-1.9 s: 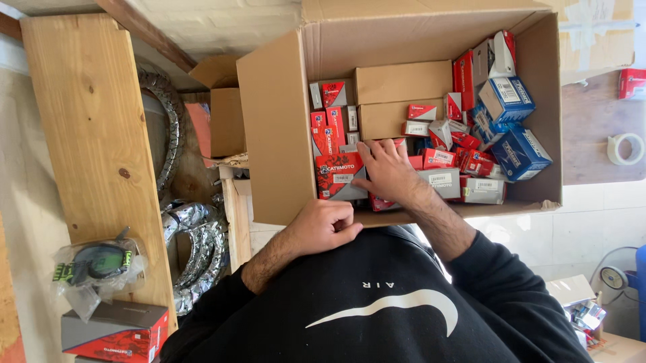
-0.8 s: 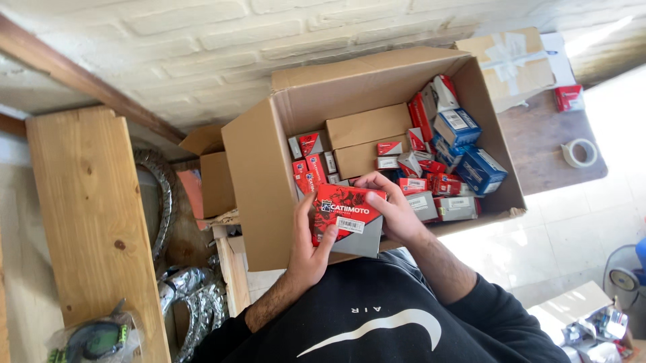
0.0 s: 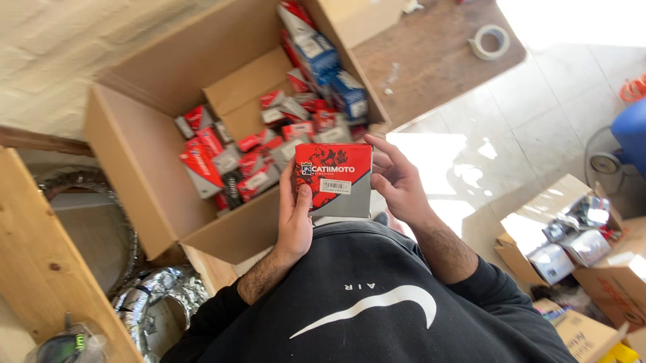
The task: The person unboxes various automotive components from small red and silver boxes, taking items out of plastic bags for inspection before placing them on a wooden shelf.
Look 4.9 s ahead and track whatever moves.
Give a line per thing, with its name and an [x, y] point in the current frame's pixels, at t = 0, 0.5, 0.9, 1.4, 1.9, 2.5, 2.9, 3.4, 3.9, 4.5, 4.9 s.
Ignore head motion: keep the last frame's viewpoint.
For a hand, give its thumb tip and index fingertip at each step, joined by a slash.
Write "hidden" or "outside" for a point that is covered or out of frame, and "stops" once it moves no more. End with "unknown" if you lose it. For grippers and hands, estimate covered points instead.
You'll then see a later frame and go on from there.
red and silver Catimoto box: [333, 180] [457, 180] [482, 152] [483, 78] [463, 42] [474, 17] [486, 8] [455, 44] [485, 45] [491, 38] [490, 44]
round metal clutch part in plastic bag: hidden hidden hidden hidden hidden [480, 7] [494, 5] [457, 43] stops
left hand: [304, 186]/[297, 157] [428, 179]/[420, 152] [450, 145]/[446, 124] [435, 79]/[432, 65] [455, 70]/[415, 41] [430, 39]/[436, 34] [478, 11]/[443, 18] [433, 61]/[420, 55] [466, 38]/[475, 25] [468, 49]/[468, 51] [448, 47]/[441, 55]
right hand: [370, 177]/[369, 136] [498, 185]/[508, 153] [526, 152]/[530, 136] [552, 63]/[565, 34] [517, 7]/outside [524, 11]/outside outside [484, 14]/[472, 3] [480, 11]/[469, 6] [477, 11]/[463, 9] [476, 17]/[461, 12]

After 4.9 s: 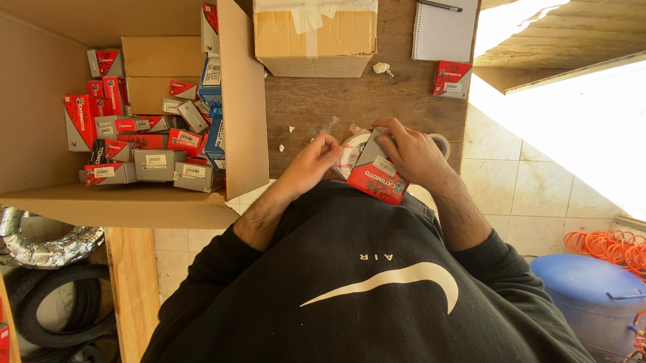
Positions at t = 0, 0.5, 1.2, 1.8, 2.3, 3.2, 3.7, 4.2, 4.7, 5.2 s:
red and silver Catimoto box: [378, 171] [393, 150] hidden hidden hidden hidden hidden [370, 145] stops
round metal clutch part in plastic bag: [352, 154] [329, 128] [349, 133] [369, 143] [367, 139] [365, 144] [358, 140] [357, 165] [355, 169] [359, 173]
left hand: [341, 150]/[338, 151] [312, 133]/[309, 124] [330, 133]/[305, 119] [311, 137]/[312, 127] [321, 137]/[321, 141] [331, 130]/[327, 140] [381, 168]/[358, 112] [358, 173]/[349, 138] [340, 151]/[338, 145] [336, 175]/[337, 150]
right hand: [378, 139]/[374, 123] [405, 127]/[407, 110] [356, 142]/[355, 127] [369, 158]/[376, 124] [371, 150]/[378, 120] [384, 151]/[381, 116] [382, 156]/[373, 114] [352, 205]/[361, 130] [387, 149]/[365, 141] [389, 143]/[388, 146]

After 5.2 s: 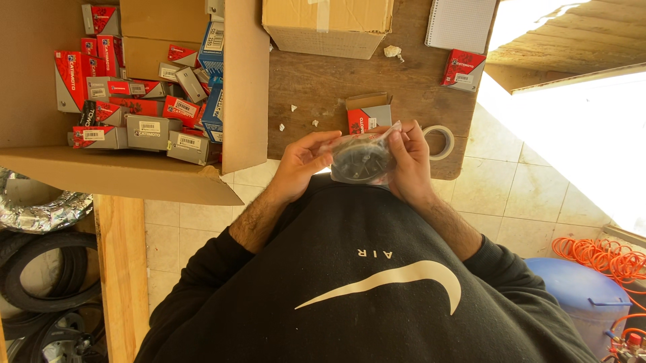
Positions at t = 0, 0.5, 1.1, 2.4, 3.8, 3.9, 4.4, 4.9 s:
round metal clutch part in plastic bag: [360, 159] [353, 157] [346, 177] [360, 140] [366, 143] [362, 145] [361, 150] [361, 140]
left hand: [337, 159]/[340, 134] [324, 123]/[329, 134] [348, 131]/[350, 132] [374, 165]/[345, 110] [362, 174]/[356, 109] [357, 179]/[352, 113] [359, 180]/[350, 140] [352, 176]/[341, 102]
right hand: [394, 131]/[392, 134] [366, 142]/[380, 139] [340, 164]/[352, 167] [389, 143]/[381, 151] [365, 185]/[373, 112] [363, 187]/[370, 115] [365, 173]/[365, 128] [360, 184]/[367, 109]

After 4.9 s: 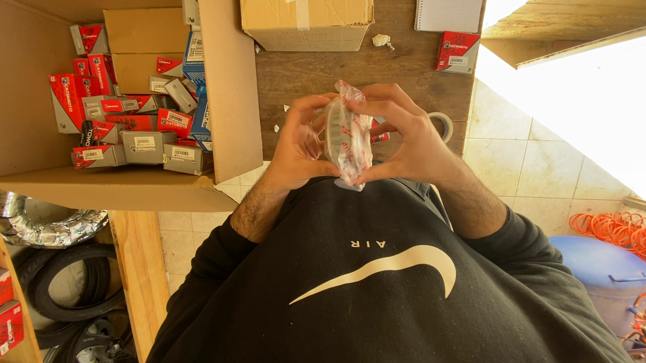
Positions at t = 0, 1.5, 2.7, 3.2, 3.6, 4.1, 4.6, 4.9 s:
round metal clutch part in plastic bag: [348, 139] [356, 135] [372, 144] [376, 136] [375, 136] [386, 133] [373, 141] [379, 141]
left hand: [342, 175]/[326, 101] [336, 113]/[347, 117] [386, 174]/[367, 112] [395, 176]/[372, 103] [343, 115]/[369, 115] [374, 161]/[365, 122] [348, 110]/[354, 115] [370, 128]/[358, 124]
right hand: [351, 183]/[351, 107] [367, 145]/[373, 104] [402, 106]/[359, 109] [389, 127]/[371, 118] [372, 148]/[373, 114] [383, 126]/[395, 105] [381, 139]/[376, 127] [385, 138]/[379, 129]

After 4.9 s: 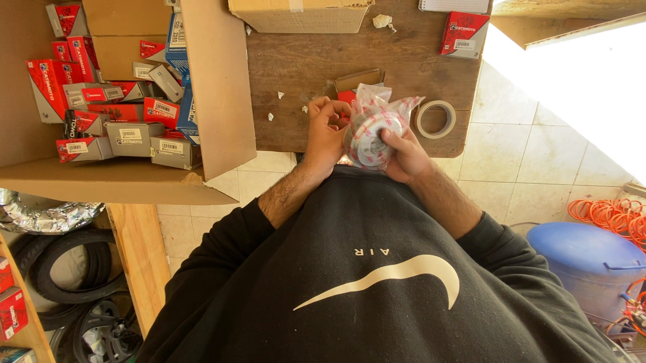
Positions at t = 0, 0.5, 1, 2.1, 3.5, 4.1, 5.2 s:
red and silver Catimoto box: [355, 91] [368, 104] [370, 122] [361, 170] [365, 159] [339, 162] [320, 196]
round metal clutch part in plastic bag: [374, 134] [420, 121] [415, 121] [360, 120] hidden hidden hidden
left hand: [365, 119]/[352, 115] [352, 115]/[339, 98] [363, 122]/[358, 108] [357, 158]/[335, 112] [342, 138]/[344, 127] [321, 133]/[327, 131] [307, 214]/[283, 192]
right hand: [381, 131]/[375, 121] [422, 111]/[420, 110] [407, 130]/[415, 106] [360, 138]/[362, 99] [397, 124]/[379, 133] [359, 134]/[359, 131] [342, 171]/[360, 170]

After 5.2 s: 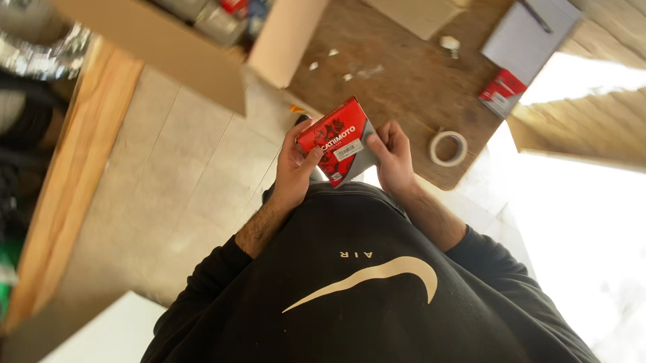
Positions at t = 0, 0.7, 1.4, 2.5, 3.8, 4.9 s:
red and silver Catimoto box: [339, 142] [202, 189] [99, 173] outside outside hidden
left hand: [321, 150]/[308, 121] [100, 223]/[106, 202] [53, 206]/[7, 212] outside outside [76, 3]/[60, 8]
right hand: [368, 133]/[384, 142] [151, 202]/[145, 160] [23, 179]/[16, 154] outside outside/[14, 45] [143, 80]/[149, 95]

